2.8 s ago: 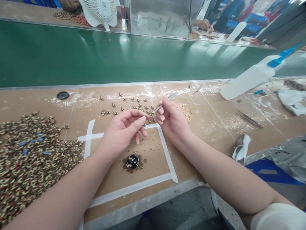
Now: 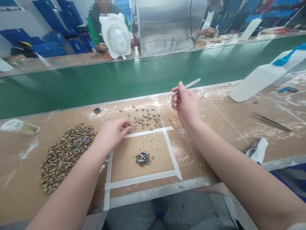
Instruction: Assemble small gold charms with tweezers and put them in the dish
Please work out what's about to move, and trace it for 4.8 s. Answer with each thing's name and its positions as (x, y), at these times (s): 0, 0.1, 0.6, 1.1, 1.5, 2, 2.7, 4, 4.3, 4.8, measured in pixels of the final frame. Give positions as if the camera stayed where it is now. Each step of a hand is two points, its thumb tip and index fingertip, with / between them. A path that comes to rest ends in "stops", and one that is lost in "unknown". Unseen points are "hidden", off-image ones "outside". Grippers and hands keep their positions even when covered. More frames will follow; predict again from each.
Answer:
silver metal tweezers: (185, 88) (186, 90) (185, 96) (190, 93) (181, 95) (175, 101) (173, 101) (172, 117) (175, 106) (167, 108)
small gold charm: hidden hidden hidden hidden hidden (110, 141) (108, 139) (151, 119) (151, 120) (155, 124)
left hand: (131, 127)/(131, 128) (129, 126)/(130, 125) (106, 142)/(104, 144) (105, 143)/(104, 144) (105, 142)/(104, 141) (107, 140)/(106, 142) (107, 142)/(105, 142) (152, 118)/(153, 120) (151, 118)/(152, 123) (155, 124)/(156, 131)
right hand: (180, 82)/(174, 94) (181, 84)/(176, 95) (174, 94)/(173, 97) (178, 92)/(176, 94) (173, 101)/(174, 101) (172, 109)/(172, 109) (163, 107)/(163, 106) (155, 121)/(155, 119) (160, 111)/(161, 111) (162, 117)/(160, 115)

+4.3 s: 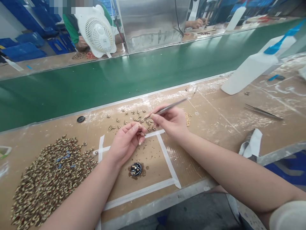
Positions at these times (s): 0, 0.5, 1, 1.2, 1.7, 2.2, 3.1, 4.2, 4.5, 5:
silver metal tweezers: (165, 109) (156, 113) (156, 114) (156, 114) (161, 105) (163, 104) (157, 113) (162, 124) (160, 110) (143, 153)
small gold charm: (140, 127) (145, 132) (144, 131) (142, 130) hidden hidden (142, 128) (141, 126) hidden hidden
left hand: (140, 125)/(142, 130) (145, 132)/(147, 139) (144, 131)/(145, 140) (144, 129)/(143, 139) (132, 122)/(123, 138) (125, 121)/(127, 134) (142, 126)/(145, 133) (142, 124)/(144, 129) (136, 121)/(144, 124) (136, 123)/(133, 115)
right hand: (148, 117)/(150, 117) (150, 126)/(149, 121) (149, 127)/(148, 121) (148, 123)/(147, 120) (150, 110)/(151, 110) (158, 110)/(159, 112) (146, 123)/(146, 123) (147, 128)/(142, 129) (148, 116)/(149, 116) (135, 171)/(136, 171)

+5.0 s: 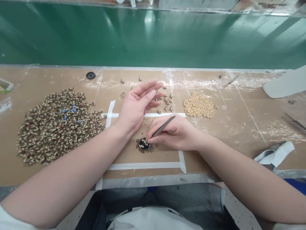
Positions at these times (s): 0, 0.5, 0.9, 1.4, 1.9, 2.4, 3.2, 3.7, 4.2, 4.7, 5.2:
silver metal tweezers: (161, 128) (162, 132) (162, 134) (187, 89) (190, 84) (191, 83) (194, 82) (199, 84) (198, 87) stops
small gold charm: hidden hidden hidden (160, 93) (167, 95) (165, 95) stops
left hand: (160, 92)/(158, 82) (159, 91)/(154, 77) (160, 92)/(157, 80) (162, 94)/(155, 87) (167, 97)/(161, 88) (168, 99)/(163, 88) (167, 95)/(160, 91) (167, 98)/(163, 93) (165, 98)/(160, 92) stops
right hand: (148, 144)/(149, 144) (149, 143)/(148, 145) (149, 145)/(147, 146) (181, 88)/(176, 94) (187, 82)/(181, 87) (186, 81)/(180, 88) (186, 80)/(182, 85) (184, 83)/(181, 88) (181, 86)/(178, 89) (180, 86)/(177, 90) (178, 86)/(175, 91)

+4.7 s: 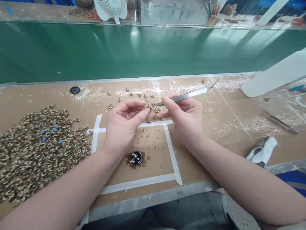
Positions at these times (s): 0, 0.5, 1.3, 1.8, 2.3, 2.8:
silver metal tweezers: (180, 98) (180, 99) (178, 98) (169, 98) (180, 87) (171, 102)
small gold charm: (150, 107) (149, 107) (151, 105) (156, 111) hidden hidden
left hand: (150, 110)/(145, 105) (150, 110)/(144, 107) (148, 107)/(139, 102) (118, 94)/(122, 97) unknown
right hand: (162, 99)/(162, 101) (161, 99)/(160, 103) (162, 96)/(161, 100) (155, 104)/(156, 107) (167, 90)/(166, 96) (168, 111)/(179, 115)

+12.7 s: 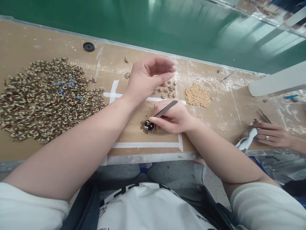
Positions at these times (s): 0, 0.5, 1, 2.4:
silver metal tweezers: (163, 112) (194, 72) (214, 64) (209, 63)
small gold charm: (175, 71) (174, 71) (179, 77) (176, 85)
left hand: (176, 76)/(170, 66) (175, 76)/(172, 65) (177, 82)/(175, 69) (177, 87)/(175, 75)
right hand: (150, 120)/(156, 125) (204, 58)/(191, 86) (211, 57)/(198, 83) (195, 64)/(191, 85)

